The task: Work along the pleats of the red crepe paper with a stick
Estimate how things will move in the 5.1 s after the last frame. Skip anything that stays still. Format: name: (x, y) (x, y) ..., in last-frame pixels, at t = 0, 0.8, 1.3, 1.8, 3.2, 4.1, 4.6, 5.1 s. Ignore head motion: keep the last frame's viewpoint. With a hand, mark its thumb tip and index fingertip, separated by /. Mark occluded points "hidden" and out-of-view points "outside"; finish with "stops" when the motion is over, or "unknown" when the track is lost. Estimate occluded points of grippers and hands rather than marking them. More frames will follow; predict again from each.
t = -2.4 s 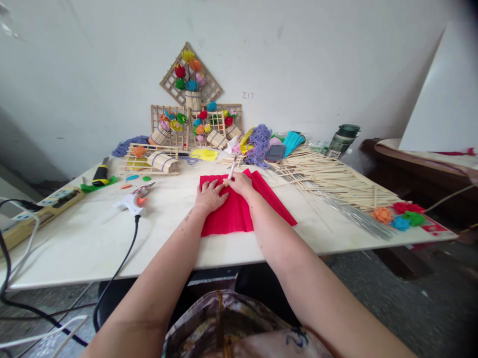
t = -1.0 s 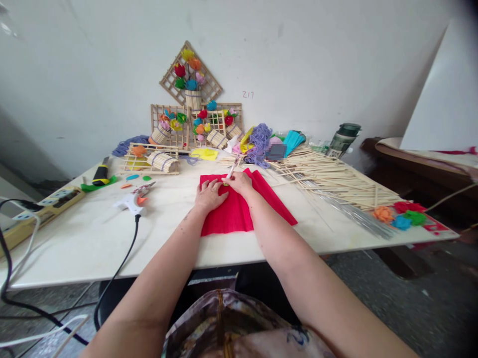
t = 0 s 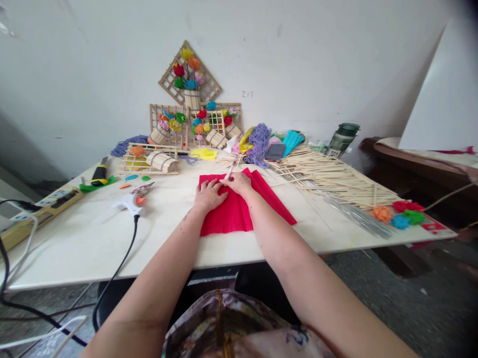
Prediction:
left hand: (227, 193)/(223, 184) (228, 193)/(223, 184) (227, 193)/(223, 181) (224, 189)/(225, 189) (223, 190)/(212, 183) stops

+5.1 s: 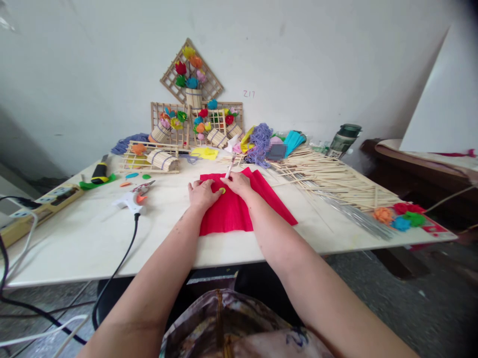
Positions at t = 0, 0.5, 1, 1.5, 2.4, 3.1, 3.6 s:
white pen-like stick: (229, 171) (229, 170) (237, 166) (238, 165) (225, 169) (221, 171) (220, 172)
small yellow round cutout: (223, 190) (222, 190) (223, 191) (216, 189) (201, 186) (202, 190) (203, 191)
right hand: (221, 178)/(225, 180) (221, 178)/(226, 179) (228, 171)/(231, 174) (228, 172)/(230, 174) (214, 176)/(215, 179) (209, 181)/(210, 185) (208, 183)/(210, 186)

